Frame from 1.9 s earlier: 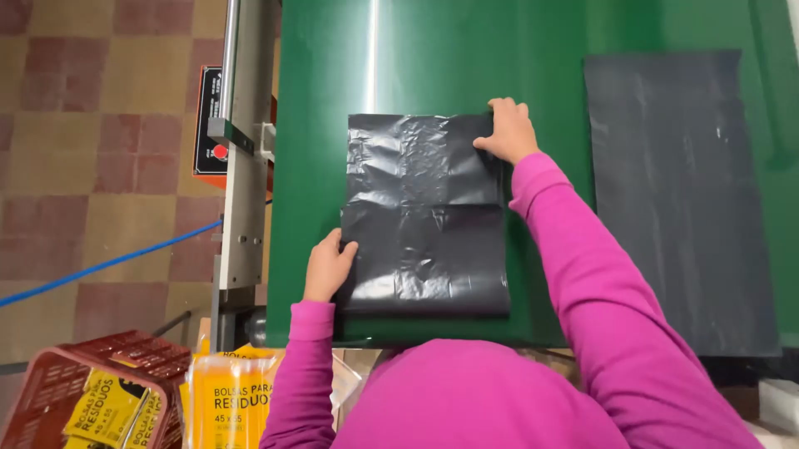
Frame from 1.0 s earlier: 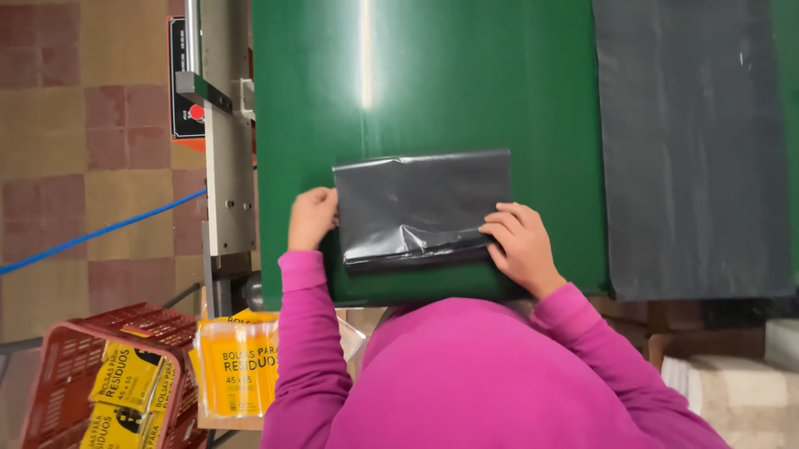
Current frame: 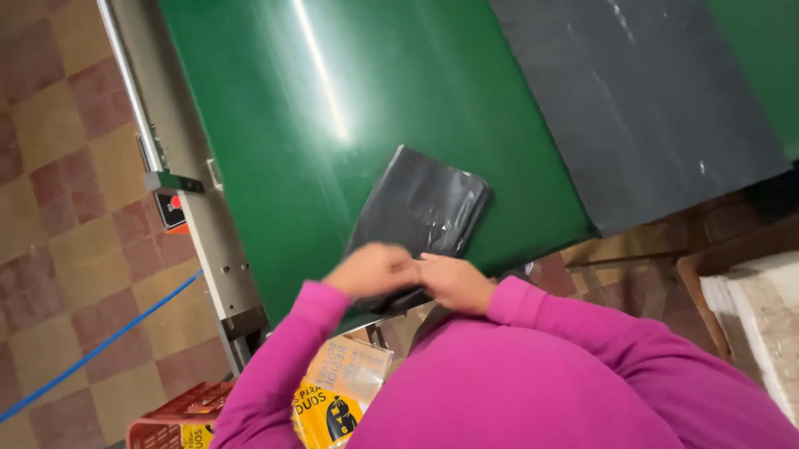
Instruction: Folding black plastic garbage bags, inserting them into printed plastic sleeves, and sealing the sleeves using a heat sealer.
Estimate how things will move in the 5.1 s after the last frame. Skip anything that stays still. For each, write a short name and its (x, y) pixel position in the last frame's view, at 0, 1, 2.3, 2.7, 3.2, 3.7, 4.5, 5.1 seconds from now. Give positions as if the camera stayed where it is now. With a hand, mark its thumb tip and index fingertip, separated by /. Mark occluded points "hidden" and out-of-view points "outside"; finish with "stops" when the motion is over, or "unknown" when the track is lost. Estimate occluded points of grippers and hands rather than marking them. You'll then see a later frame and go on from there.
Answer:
black garbage bag: (418, 224) (471, 197) stops
black garbage bag: (637, 87) (716, 84) (627, 42) (664, 66) (699, 70) (708, 108) (653, 105) (678, 121)
yellow printed plastic sleeve: (353, 367) (353, 367) (353, 367) (353, 367) (353, 367) (353, 367) (353, 367) (336, 317)
left hand: (416, 274)/(406, 271) (634, 272)/(644, 231) (522, 101)/(515, 114) (520, 84)/(519, 96) (595, 171)/(590, 168) (650, 66)/(627, 94) (490, 258)/(482, 254) (376, 306)/(355, 305)
right hand: (431, 292)/(417, 284) (683, 268)/(698, 215) outside (759, 87)/(742, 71) (641, 175)/(631, 131) (747, 157)/(739, 162) (683, 101)/(694, 94) (707, 123)/(717, 114)

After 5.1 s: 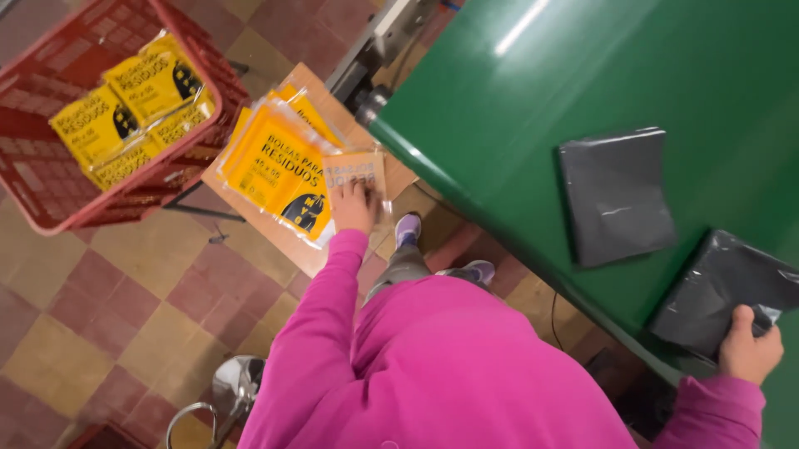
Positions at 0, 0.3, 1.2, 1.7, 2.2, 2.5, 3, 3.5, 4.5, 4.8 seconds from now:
black garbage bag: (615, 197) (615, 197) (615, 197) (615, 197) (615, 197) (615, 197) (615, 197) (615, 197) (583, 268) (594, 273)
black garbage bag: (727, 297) (702, 292) (763, 410) (694, 390) (657, 339) (637, 323) (638, 311) hidden hidden hidden
yellow printed plastic sleeve: (355, 177) (373, 177) (768, 310) (727, 237) (759, 241) (775, 244) (690, 229) outside (712, 334) (712, 334)
yellow printed plastic sleeve: (281, 168) (281, 168) (281, 168) (281, 168) (281, 168) (281, 168) (281, 168) (281, 168) (280, 248) (291, 239)
left hand: (380, 202)/(364, 184) (369, 201)/(369, 192) (774, 272)/(770, 269) (667, 307)/(689, 291) (728, 319)/(746, 294) (745, 319)/(759, 313) (629, 256)/(624, 248) (730, 208)/(716, 190) (327, 290)/(317, 284) (322, 269)/(321, 266)
right hand: (743, 316)/(749, 317) (717, 303)/(723, 308) (790, 434)/outside (733, 415)/(733, 396) (687, 359)/(697, 339) (675, 323)/(687, 310) (700, 305)/(688, 311) outside (610, 266)/(610, 272) (619, 270)/(617, 270)

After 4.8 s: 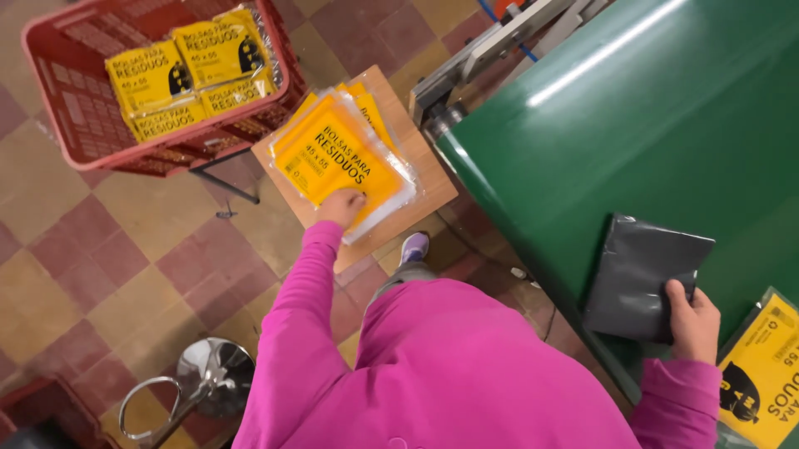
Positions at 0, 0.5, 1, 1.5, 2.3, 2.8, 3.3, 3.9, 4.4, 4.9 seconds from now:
black garbage bag: (647, 279) (611, 300) (576, 293) (532, 241) (494, 249) hidden hidden hidden hidden hidden
yellow printed plastic sleeve: (762, 374) (762, 374) (762, 374) (762, 374) (762, 374) (762, 374) (762, 374) (793, 373) outside outside
yellow printed plastic sleeve: (335, 160) (478, 81) (601, 146) (613, 129) (553, 186) (709, 234) (685, 289) (688, 300) outside outside
left hand: (362, 199)/(361, 197) (568, 137)/(576, 131) (599, 208)/(603, 197) (623, 205)/(627, 197) (503, 210)/(502, 205) (722, 215)/(724, 208) (722, 321)/(749, 306) (712, 368)/(748, 318) (769, 378)/outside outside
right hand: (674, 282)/(668, 283) (646, 314)/(644, 302) (620, 312)/(619, 294) (583, 246)/(587, 234) (582, 257)/(575, 263) outside (692, 362)/(687, 363) (695, 371)/(697, 371) outside outside

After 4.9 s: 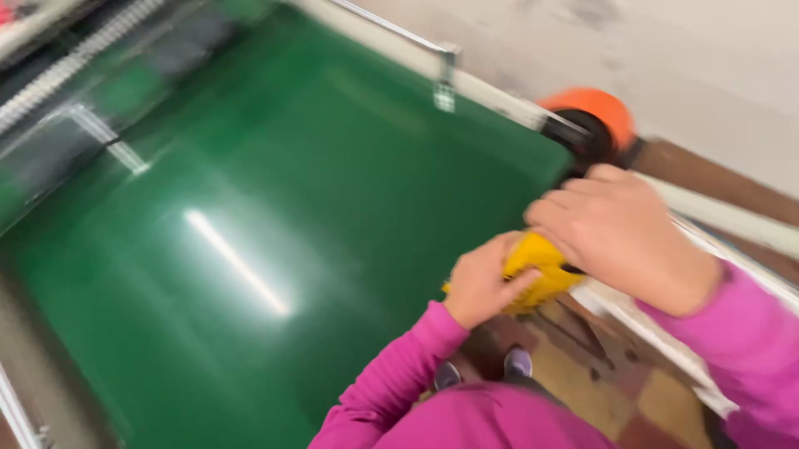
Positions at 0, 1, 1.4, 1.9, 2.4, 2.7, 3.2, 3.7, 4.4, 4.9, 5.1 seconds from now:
yellow printed plastic sleeve: (531, 281) (792, 324) outside (796, 321) outside outside outside outside outside stops
yellow printed plastic sleeve: (524, 272) (710, 276) (687, 262) (694, 275) (712, 256) (709, 256) (724, 256) (739, 256) (738, 257) stops
left hand: (539, 274)/(525, 232) (722, 229)/(702, 232) (697, 209)/(679, 216) (698, 219)/(680, 224) (752, 237)/(730, 212) (760, 242)/(731, 196) (773, 287)/(781, 249) outside outside (777, 259)/(760, 227) (781, 268)/(749, 225)
right hand: (548, 229)/(546, 223) outside outside outside outside outside outside outside outside outside outside

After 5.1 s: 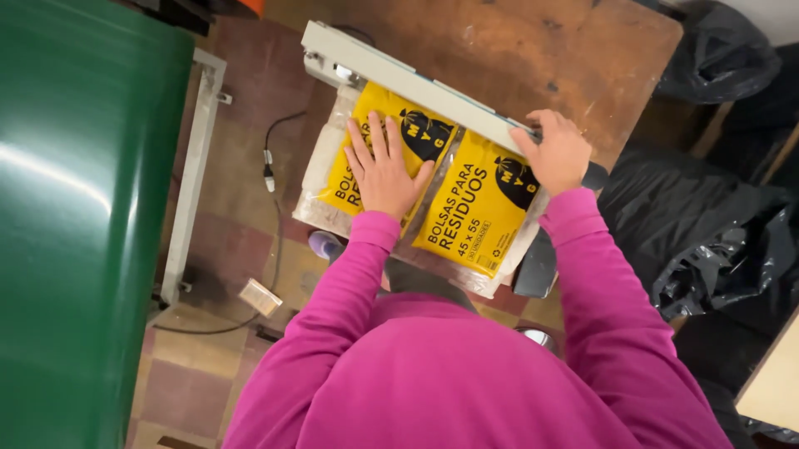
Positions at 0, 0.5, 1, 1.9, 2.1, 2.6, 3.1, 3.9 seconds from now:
yellow printed plastic sleeve: (387, 156) (385, 160) (388, 157) (388, 157) (388, 157) (388, 157) (388, 157) (411, 164)
white heat sealer arm with black handle: (452, 105) (447, 104) (449, 102) (453, 101) (453, 99) (448, 98) (454, 96) (491, 99)
left hand: (428, 161)/(387, 117) (408, 189)/(350, 151) (435, 237)/(421, 191) (410, 210)/(397, 198) (383, 180)/(343, 152) (266, 221)/(220, 211) (176, 240)/(150, 241) (404, 157)/(361, 131)
right hand: (514, 131)/(529, 121) (514, 132)/(529, 124) (510, 128)/(529, 119) (515, 128)/(532, 126) (515, 127)/(532, 125) (513, 125)/(526, 119) (524, 133)/(535, 129) (530, 202)/(544, 195)

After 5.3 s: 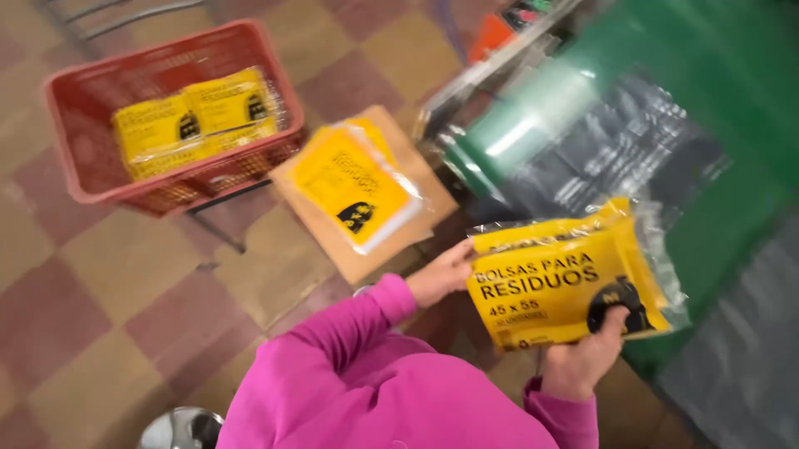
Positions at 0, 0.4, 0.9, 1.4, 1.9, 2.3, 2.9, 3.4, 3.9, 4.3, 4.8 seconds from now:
yellow printed plastic sleeve: (568, 287) (284, 227) (66, 144) (76, 56) (76, 56) (76, 56) hidden hidden hidden hidden hidden
yellow printed plastic sleeve: (549, 231) (268, 169) hidden hidden hidden hidden hidden hidden hidden hidden hidden
black garbage bag: (599, 156) (599, 156) (599, 156) (599, 156) (514, 168) (515, 202) (472, 137) (484, 136) (475, 147) (455, 165) (465, 197)
left hand: (477, 267)/(495, 252) (237, 259)/(230, 239) outside (143, 125)/(137, 119) (393, 166)/(395, 164) (370, 184)/(379, 166) (417, 91)/(409, 77) (449, 76)/(443, 71) (473, 139)/(493, 112) (379, 173)/(414, 136) (448, 145)/(438, 162)
right hand: (621, 302)/(610, 273) (318, 207)/(326, 191) (123, 135)/(126, 112) (292, 248)/(299, 242) (460, 269)/(457, 266) (441, 297)/(427, 297) (543, 119)/(579, 109) (527, 162)/(538, 150) (472, 144)/(501, 136) (464, 185)/(508, 184) (426, 229)/(416, 235)

